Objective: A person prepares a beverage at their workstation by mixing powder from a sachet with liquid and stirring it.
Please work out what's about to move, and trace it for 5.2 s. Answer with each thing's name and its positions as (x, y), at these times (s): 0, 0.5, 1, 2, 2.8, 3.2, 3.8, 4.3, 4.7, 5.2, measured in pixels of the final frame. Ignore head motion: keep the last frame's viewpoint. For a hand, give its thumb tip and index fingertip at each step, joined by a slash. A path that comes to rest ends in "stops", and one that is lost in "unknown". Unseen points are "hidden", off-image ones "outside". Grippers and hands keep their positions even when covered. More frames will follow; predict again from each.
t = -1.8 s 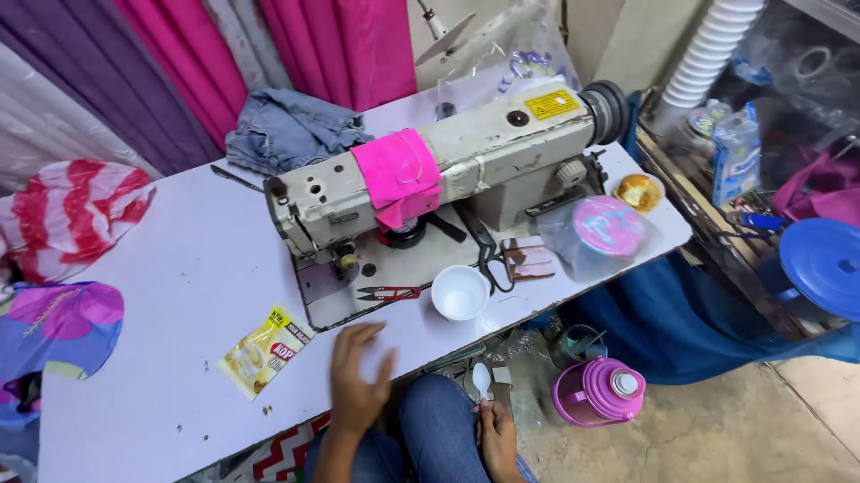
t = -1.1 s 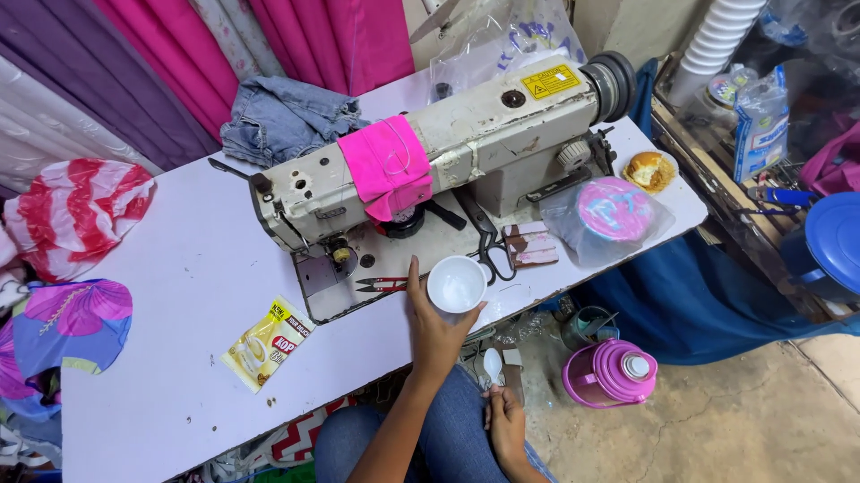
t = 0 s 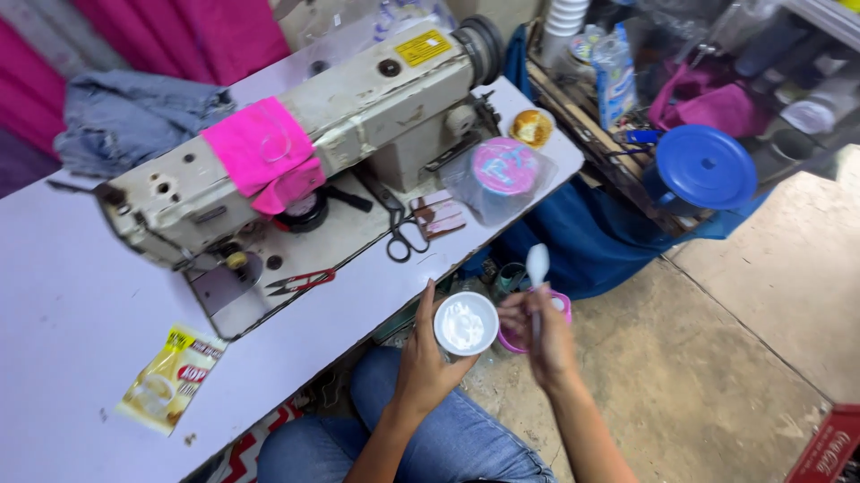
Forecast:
white plastic cup: (465, 325) (508, 340) (514, 336) (505, 331) (377, 268) stops
white plastic spoon: (536, 286) (512, 303) (523, 303) (516, 297) (508, 311) (494, 290) (446, 211) (332, 198) (329, 194) (327, 188)
yellow coffee sachet: (172, 378) (172, 378) (172, 378) (172, 378) (172, 378) (172, 378) (172, 378) (181, 371) (217, 383) (462, 371)
left hand: (484, 351)/(428, 282) (521, 369)/(475, 290) (535, 360)/(474, 285) (532, 351)/(470, 281) (412, 275)/(327, 243) (405, 289)/(320, 252) (151, 373)/(120, 358) (169, 383)/(157, 372) (198, 398)/(193, 387) (447, 370)/(445, 363)
right hand: (542, 285)/(525, 307) (543, 304)/(521, 308) (584, 332)/(566, 333) (562, 316)/(548, 316) (508, 311)/(489, 320) (496, 306)/(477, 302) (465, 227)/(459, 207) (351, 201)/(345, 194) (336, 199)/(336, 189) (485, 355)/(498, 363)

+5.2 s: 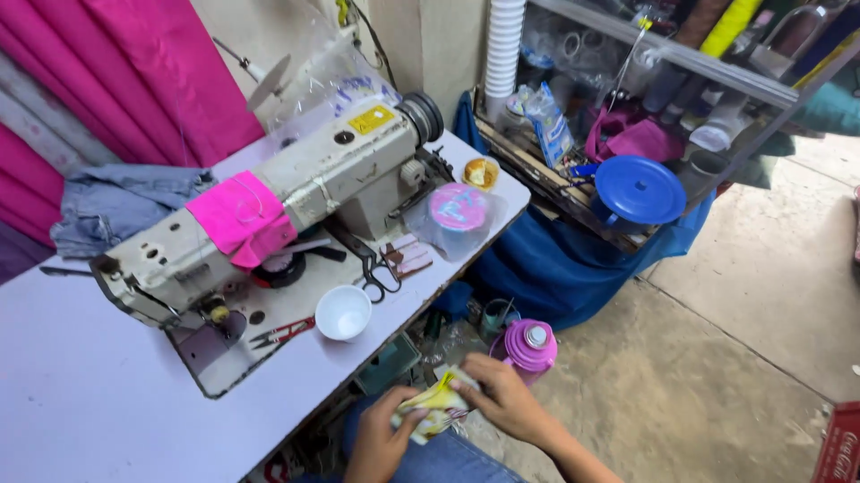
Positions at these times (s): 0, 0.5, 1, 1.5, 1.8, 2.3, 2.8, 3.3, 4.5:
yellow coffee sachet: (435, 405) (453, 404) (468, 402) (454, 410) (467, 413) (465, 413) (472, 410) (472, 404) hidden
left hand: (423, 408)/(422, 401) (411, 422)/(414, 410) (463, 425)/(455, 379) (448, 409)/(447, 416) (443, 403)/(448, 408) (446, 409)/(452, 409) (456, 391)/(452, 411) (464, 390)/(466, 386) (464, 389)/(462, 390)
right hand: (451, 383)/(466, 391) (574, 394)/(582, 405) (470, 390)/(475, 417) (457, 406)/(465, 407) (461, 413)/(472, 415) (462, 408)/(474, 422) (466, 406)/(484, 413) (475, 390)/(481, 407) (609, 248)/(603, 261)

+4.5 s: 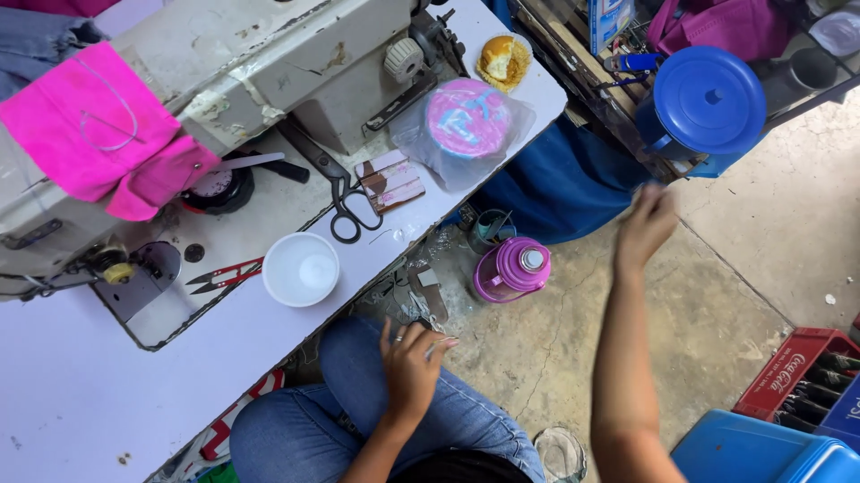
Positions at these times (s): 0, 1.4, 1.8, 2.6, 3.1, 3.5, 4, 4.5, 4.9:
yellow coffee sachet: hidden (314, 234) (306, 236) (292, 256) (286, 264) stops
left hand: (452, 343)/(449, 344) (249, 274)/(227, 237) (246, 281)/(241, 259) (250, 282)/(259, 267) (261, 285)/(260, 279) (260, 286)/(251, 282) (255, 306)/(256, 281) (264, 289)/(264, 271) (267, 286)/(264, 273)
right hand: (656, 187)/(643, 204) (343, 232)/(342, 207) (330, 232)/(327, 211) (307, 251)/(295, 235) (304, 238)/(281, 232) (313, 236)/(297, 236) (302, 235)/(290, 236) (295, 265)/(296, 203) (296, 258)/(292, 221)

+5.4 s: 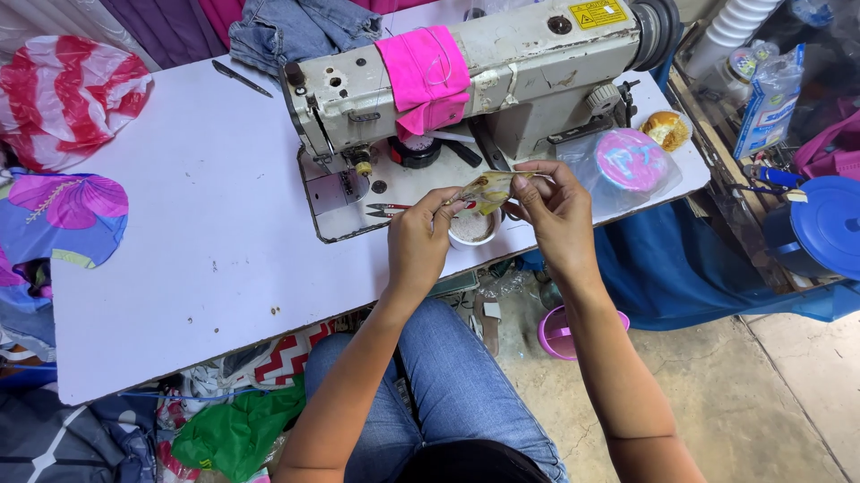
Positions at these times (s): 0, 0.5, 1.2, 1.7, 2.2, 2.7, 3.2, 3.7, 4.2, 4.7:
white plastic spoon: (442, 136) (442, 136) (442, 136) (442, 136) (454, 137) (464, 139) (467, 151) (448, 164) (539, 189) (507, 214)
yellow coffee sachet: (484, 190) (484, 189) (512, 194) (516, 202) (517, 204) (513, 211) (762, 151) outside (842, 227) (842, 227)
left hand: (456, 205)/(462, 195) (447, 222)/(446, 206) (448, 211)/(471, 171) (414, 196)/(425, 168) (426, 152)/(441, 128) (449, 143)/(462, 133) (453, 148)/(464, 145) (428, 180)/(452, 172) (531, 190)/(536, 180) (508, 258)/(471, 162)
right hand: (516, 178)/(516, 167) (518, 189)/(535, 150) (548, 193)/(542, 185) (554, 197)/(548, 197) (561, 202)/(551, 198) (556, 203)/(544, 194) (743, 191)/(754, 185) outside (523, 202)/(534, 167) (504, 217)/(518, 208)

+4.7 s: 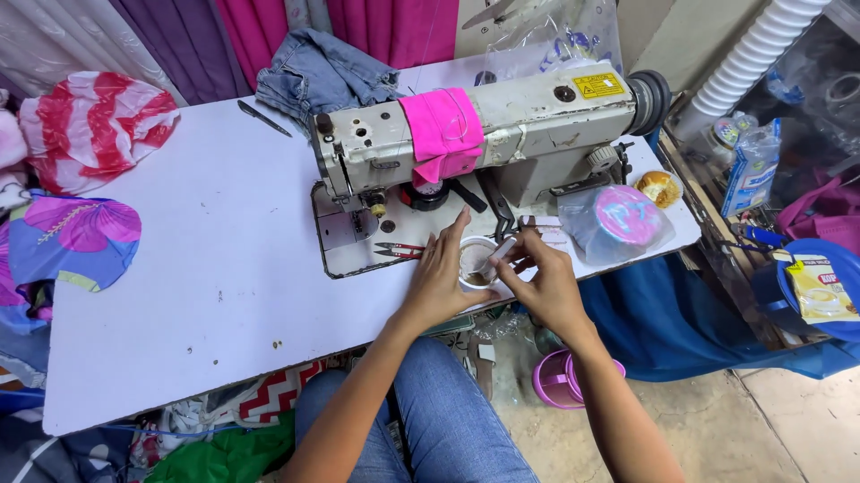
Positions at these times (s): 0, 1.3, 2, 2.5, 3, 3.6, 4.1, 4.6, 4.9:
white plastic cup: (477, 263) (477, 262) (475, 262) (475, 260) (476, 261) (477, 262) (476, 265) (524, 289) (585, 317)
white plastic spoon: (497, 258) (490, 249) (488, 247) (483, 254) (490, 249) (492, 253) (484, 254) (550, 287) (617, 327)
left hand: (497, 300)/(465, 207) (495, 289)/(451, 208) (498, 287)/(445, 203) (496, 286)/(445, 204) (497, 287)/(446, 205) (496, 286)/(442, 208) (496, 291)/(465, 235) (540, 318)/(522, 262) (598, 356)/(589, 296)
right hand: (495, 260)/(508, 252) (491, 254)/(492, 248) (490, 253)/(490, 247) (480, 263)/(479, 258) (491, 255)/(494, 249) (488, 260)/(491, 255) (482, 257)/(483, 254) (543, 290)/(545, 284) (606, 327)/(612, 327)

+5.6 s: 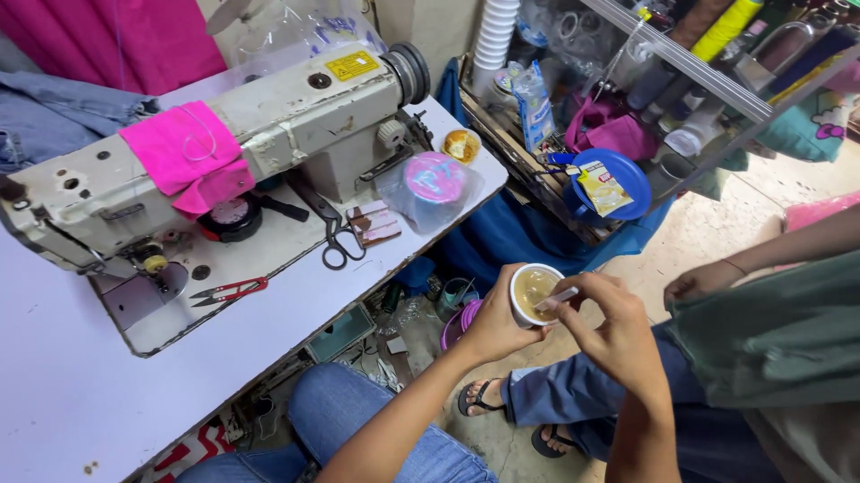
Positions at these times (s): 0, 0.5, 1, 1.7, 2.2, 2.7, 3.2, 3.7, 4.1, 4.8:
white plastic cup: (537, 295) (567, 297) (581, 296) (582, 299) (579, 300) (583, 299) (586, 299) (590, 291) (610, 289) (647, 277)
white plastic spoon: (556, 299) (590, 283) (603, 296) (606, 295) (599, 287) (644, 289) (677, 301) (677, 320) (694, 327) (746, 326)
left hand: (547, 332)/(534, 271) (573, 334)/(560, 273) (588, 332)/(576, 272) (590, 334)/(577, 275) (587, 333)/(574, 274) (588, 336)/(576, 273) (595, 336)/(579, 275) (606, 327)/(578, 268) (627, 326)/(596, 265) (658, 319)/(631, 246)
right hand: (550, 301)/(552, 292) (590, 288)/(588, 280) (594, 297)/(598, 292) (601, 294)/(605, 291) (599, 286)/(603, 286) (662, 283)/(680, 283) (696, 301)/(729, 307) (706, 325)/(736, 332) (730, 334)/(757, 348) (783, 345)/(795, 354)

